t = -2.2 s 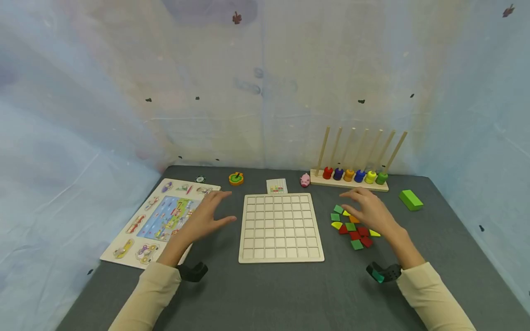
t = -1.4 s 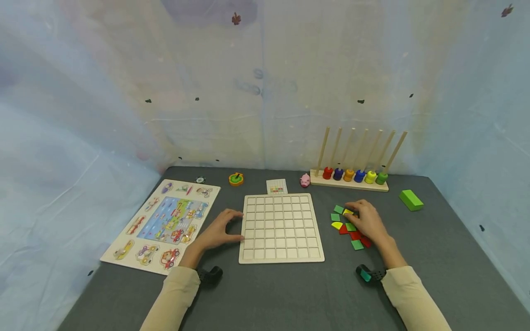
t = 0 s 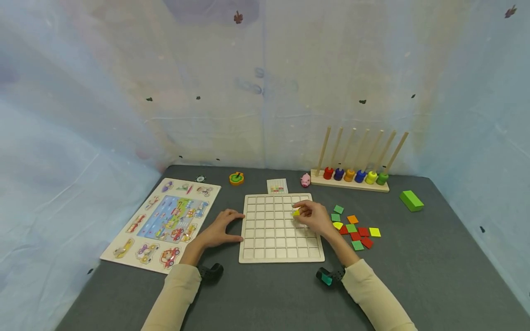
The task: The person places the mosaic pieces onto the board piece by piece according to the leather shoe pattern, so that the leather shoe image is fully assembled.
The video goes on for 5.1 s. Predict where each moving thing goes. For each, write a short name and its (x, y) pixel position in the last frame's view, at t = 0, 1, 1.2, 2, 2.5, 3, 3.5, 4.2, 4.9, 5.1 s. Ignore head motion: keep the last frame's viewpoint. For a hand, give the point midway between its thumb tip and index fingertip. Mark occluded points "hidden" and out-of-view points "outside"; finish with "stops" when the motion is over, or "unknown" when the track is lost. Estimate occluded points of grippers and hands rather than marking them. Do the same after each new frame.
yellow mosaic piece: (296, 213) (260, 222) stops
yellow mosaic piece: (338, 225) (338, 225) (338, 225) (338, 225) (337, 225) (337, 225) (335, 223) (280, 221) stops
right hand: (291, 213) (256, 220) (255, 221) (261, 224) (301, 222) (331, 226) (329, 225) (276, 220) (277, 221) (286, 219)

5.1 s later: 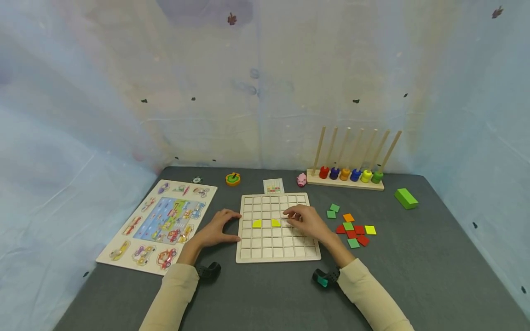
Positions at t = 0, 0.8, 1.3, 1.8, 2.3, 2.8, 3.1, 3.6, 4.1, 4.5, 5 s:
orange square mosaic tile: (348, 218) (348, 217) (347, 216) (306, 218) (268, 230) (256, 233) stops
right hand: (283, 218) (342, 214) (342, 217) (301, 220) (262, 231) (252, 237) (253, 237) (258, 230) (302, 221) (338, 222) (362, 227)

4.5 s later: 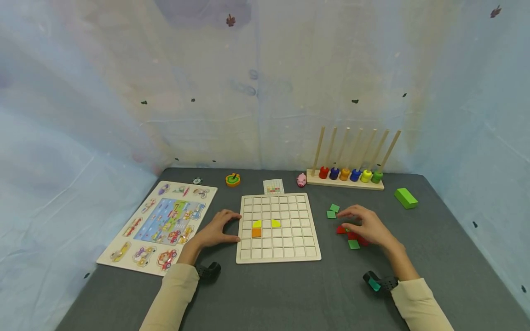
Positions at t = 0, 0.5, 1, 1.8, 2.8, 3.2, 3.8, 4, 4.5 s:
yellow square mosaic tile: (370, 230) (370, 230) (370, 229) (299, 226) (265, 233) stops
right hand: (338, 222) (361, 227) (366, 229) (296, 228) (264, 236) (265, 233) (307, 214) (319, 213) (327, 215)

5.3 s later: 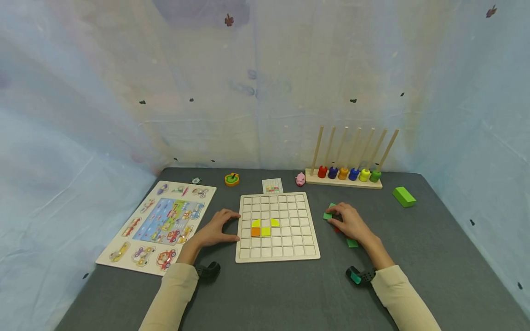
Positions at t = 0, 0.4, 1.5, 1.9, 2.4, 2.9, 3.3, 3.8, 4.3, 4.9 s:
green square mosaic tile: (327, 216) (290, 226) (254, 242) stops
red square mosaic tile: (358, 228) (358, 228) (358, 228) (358, 228) (358, 228) (358, 227) (358, 227) (356, 223) (309, 223) (267, 241)
right hand: (323, 217) (286, 228) (253, 246) (263, 235) (306, 224) (344, 223) (356, 228) (352, 224) (306, 225) (265, 246)

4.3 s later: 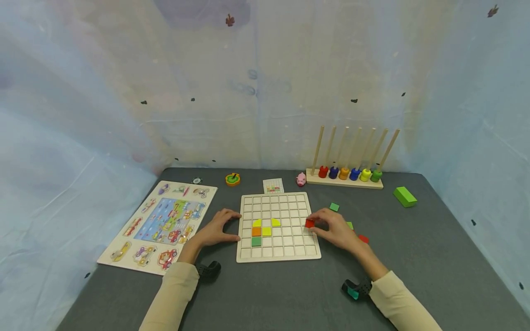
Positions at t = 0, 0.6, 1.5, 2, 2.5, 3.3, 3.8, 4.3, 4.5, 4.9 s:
red square mosaic tile: (310, 223) (268, 241) stops
red square mosaic tile: (351, 234) (351, 234) (351, 234) (351, 233) (351, 232) (340, 224) (294, 232) (278, 241) stops
right hand: (307, 225) (265, 246) (273, 238) (318, 225) (345, 229) (334, 227) (289, 233) (272, 246) (273, 246) (277, 239)

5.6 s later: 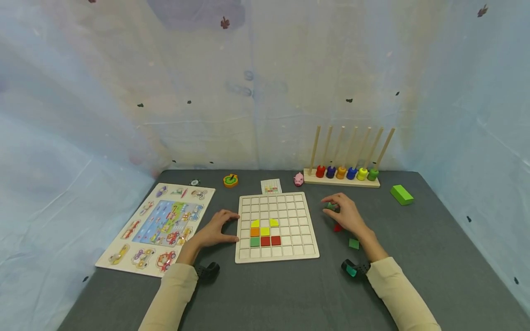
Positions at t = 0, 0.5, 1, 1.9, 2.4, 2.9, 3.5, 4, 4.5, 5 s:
green square mosaic tile: (332, 206) (332, 206) (320, 210) (287, 240) stops
green square mosaic tile: (354, 244) (354, 244) (354, 244) (354, 244) (354, 244) (354, 244) (354, 244) (353, 243) (332, 237) (298, 240)
right hand: (320, 207) (326, 206) (315, 209) (284, 244) (284, 244) (313, 230) (344, 236) (349, 244) (327, 239) (294, 243)

